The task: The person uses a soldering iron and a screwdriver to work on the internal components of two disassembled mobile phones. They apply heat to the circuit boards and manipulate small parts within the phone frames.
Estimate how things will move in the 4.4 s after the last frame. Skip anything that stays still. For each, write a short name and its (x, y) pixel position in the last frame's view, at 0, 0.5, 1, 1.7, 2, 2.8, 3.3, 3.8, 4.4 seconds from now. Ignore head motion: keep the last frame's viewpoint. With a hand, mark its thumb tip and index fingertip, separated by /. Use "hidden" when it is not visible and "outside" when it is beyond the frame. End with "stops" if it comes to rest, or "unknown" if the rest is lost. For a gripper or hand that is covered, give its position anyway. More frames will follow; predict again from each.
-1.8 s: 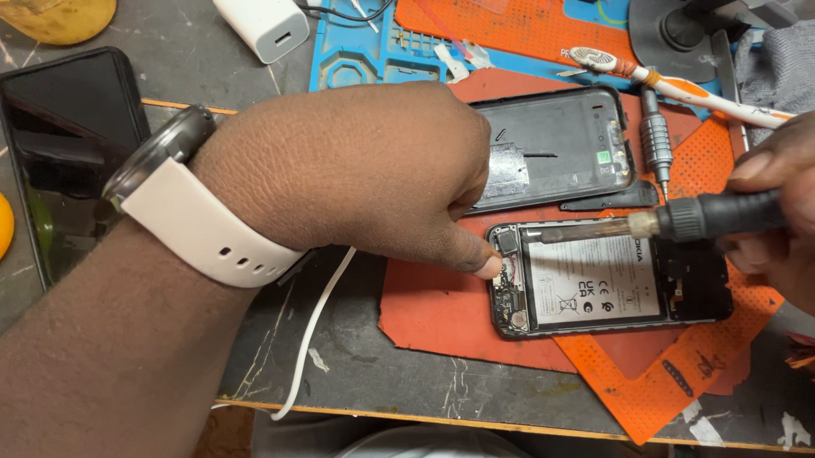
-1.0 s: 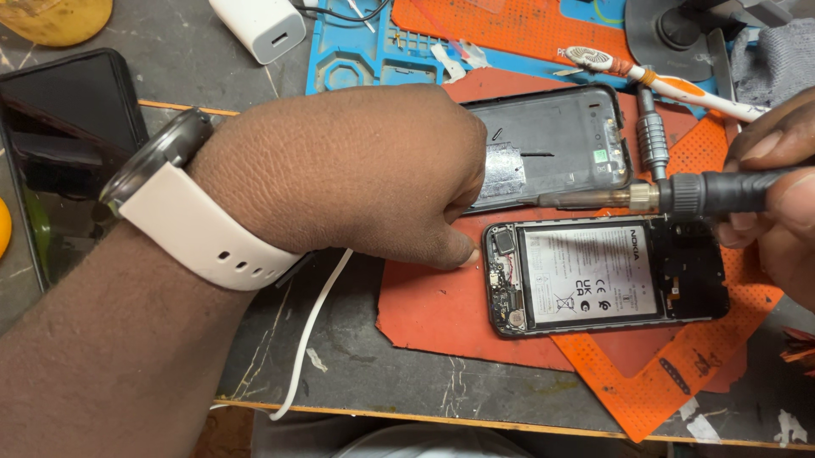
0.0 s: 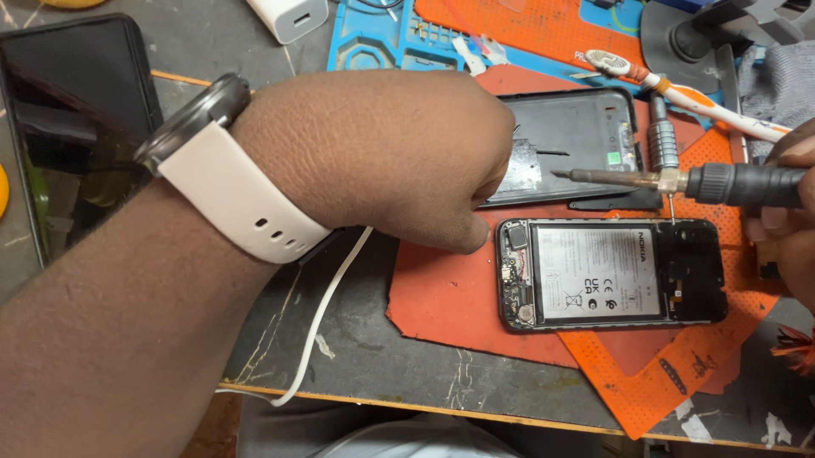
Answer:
grey soldering iron with blue digital display: (762, 186) (757, 227) outside (809, 247) (796, 247) (789, 248) (791, 249) (789, 248) (803, 245)
left hand: (447, 231)/(426, 215) (452, 232)/(432, 216) (471, 217)/(425, 195) (499, 71)/(449, 83) (499, 75)/(448, 82) (499, 86)/(454, 91) (493, 93)/(441, 99) (496, 97)/(439, 103) (497, 103)/(442, 106)
right hand: (750, 214)/(729, 205) (745, 228)/(747, 204) outside/(768, 183) (677, 293)/(676, 245) (667, 292)/(662, 246) (664, 293)/(660, 245) (668, 291)/(663, 244) (665, 292)/(658, 244) (674, 288)/(667, 244)

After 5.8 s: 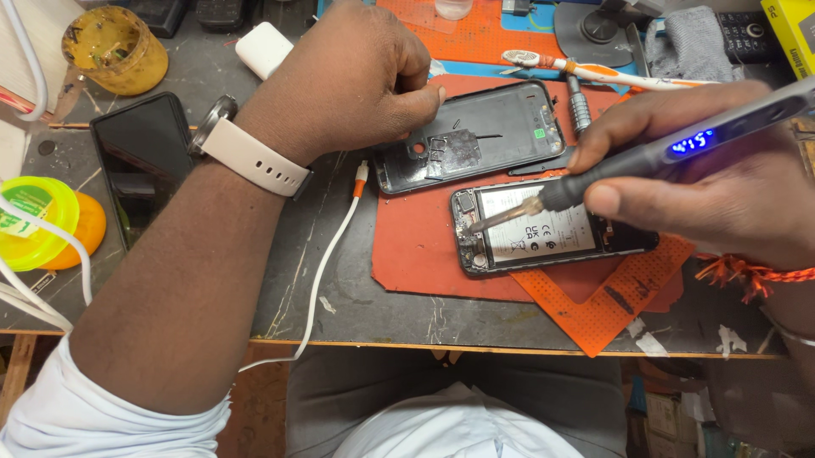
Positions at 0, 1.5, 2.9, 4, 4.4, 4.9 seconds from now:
grey soldering iron with blue digital display: (678, 150) (723, 107) (806, 132) (680, 117) (680, 117) (697, 95)
left hand: (433, 95)/(390, 102) outside/(402, 18) (420, 374)/(365, 340) (469, 61)/(440, 71) (470, 68)/(444, 73) (468, 68)/(442, 74)
right hand: (594, 202)/(586, 171) (598, 96)/(611, 28) (645, 177)/(641, 131) (575, 169)/(579, 149) (574, 172)/(578, 151) (595, 151)/(594, 131)

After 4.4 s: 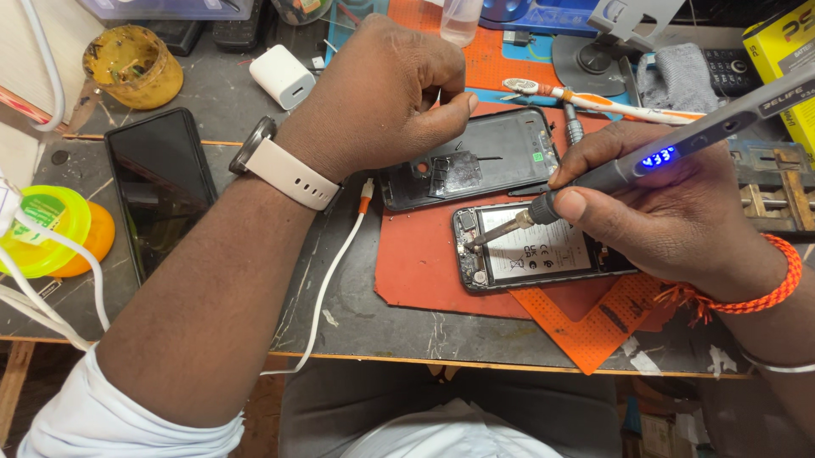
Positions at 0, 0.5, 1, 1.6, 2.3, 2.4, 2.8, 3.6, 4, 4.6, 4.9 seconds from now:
grey soldering iron with blue digital display: (660, 156) (674, 139) (652, 148) (648, 148) (651, 145) (649, 147) (646, 145) (652, 136) (645, 138) (672, 122) (694, 125)
left hand: (466, 104)/(442, 107) (465, 103)/(440, 107) (466, 107)/(443, 109) (467, 107)/(442, 111) (468, 108)/(442, 110) (468, 108)/(441, 112) (465, 107)/(439, 113) (466, 107)/(440, 110) (469, 108)/(443, 110) (462, 95)/(444, 95) (438, 51)/(423, 63)
right hand: (563, 203)/(567, 183) (582, 185)/(582, 166) (560, 196)/(561, 180) (559, 196)/(561, 178) (561, 193)/(564, 177) (560, 193)/(563, 177) (557, 195)/(560, 180) (565, 177)/(568, 170) (559, 183)/(560, 175) (597, 154)/(587, 143) (605, 144)/(616, 117)

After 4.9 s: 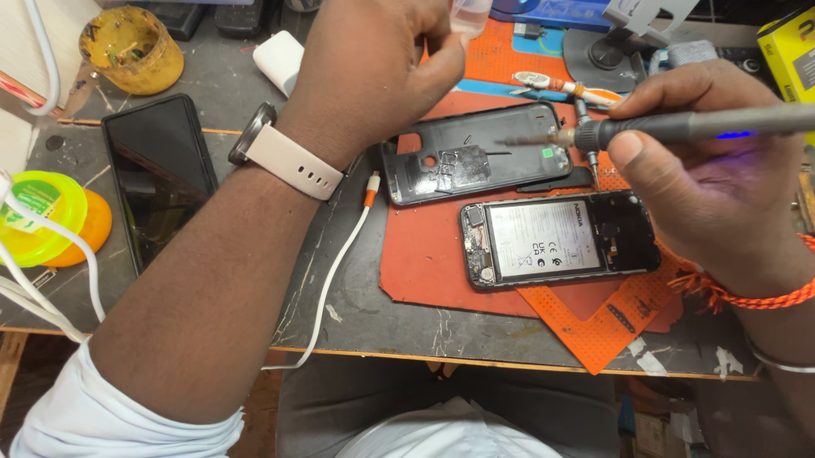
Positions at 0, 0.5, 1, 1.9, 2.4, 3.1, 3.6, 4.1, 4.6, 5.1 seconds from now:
grey soldering iron with blue digital display: (713, 123) (684, 116) (804, 85) outside outside outside outside outside outside outside
left hand: (451, 42)/(435, 54) (435, 8)/(419, 31) (462, 3)/(433, 18) (469, 2)/(454, 18) (470, 9)/(456, 23) (482, 19)/(458, 37) (483, 20)/(460, 37) (484, 19)/(463, 34) (487, 19)/(460, 34) (491, 23)/(463, 36)
right hand: (621, 141)/(632, 114) (579, 109)/(600, 53) (624, 85)/(637, 54) outside outside outside outside outside outside outside

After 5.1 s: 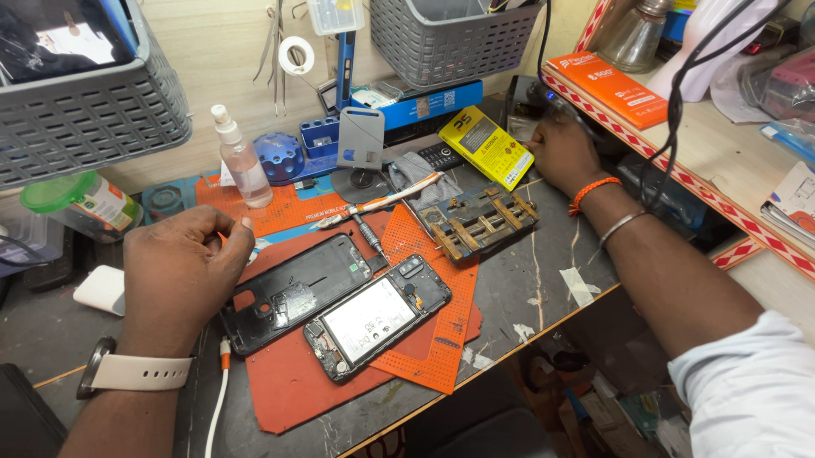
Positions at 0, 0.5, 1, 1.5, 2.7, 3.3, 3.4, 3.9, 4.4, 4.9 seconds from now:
grey soldering iron with blue digital display: (553, 98) (553, 98) (553, 98) (553, 98) hidden (516, 94) (511, 93) (533, 70) hidden hidden
left hand: (248, 224)/(236, 236) (249, 225)/(238, 237) (249, 224)/(236, 237) (242, 228)/(231, 239) (242, 236)/(231, 247) (247, 230)/(235, 237) (244, 230)/(232, 237) (251, 230)/(240, 236) (239, 230)/(225, 239) (268, 266)/(249, 275)
right hand: (527, 145)/(537, 142) (517, 142)/(522, 131) (516, 140)/(527, 135) (529, 141)/(529, 129) (322, 246)/(326, 230) (524, 104)/(518, 74) (516, 97)/(515, 78) (535, 60)/(552, 47) (466, 266)/(429, 224) (342, 247)/(340, 235)

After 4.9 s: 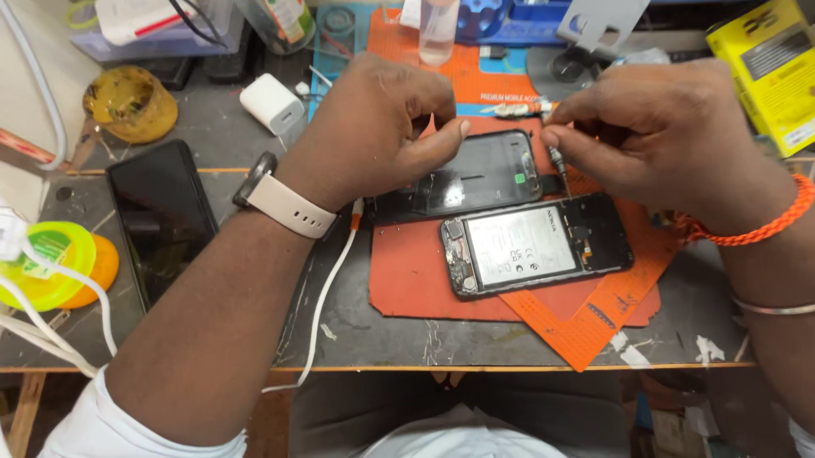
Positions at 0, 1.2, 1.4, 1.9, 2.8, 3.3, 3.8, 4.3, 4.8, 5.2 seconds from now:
left hand: (462, 127)/(435, 129) (441, 244)/(410, 225) (446, 249)/(418, 226) (447, 261)/(423, 230) (435, 239)/(409, 223) (434, 257)/(409, 228) (444, 268)/(421, 230) stops
right hand: (556, 139)/(561, 122) (507, 297)/(481, 267) (505, 296)/(479, 267) (505, 296)/(477, 268) (504, 293)/(485, 253) (495, 310)/(468, 288) (498, 310)/(471, 287) stops

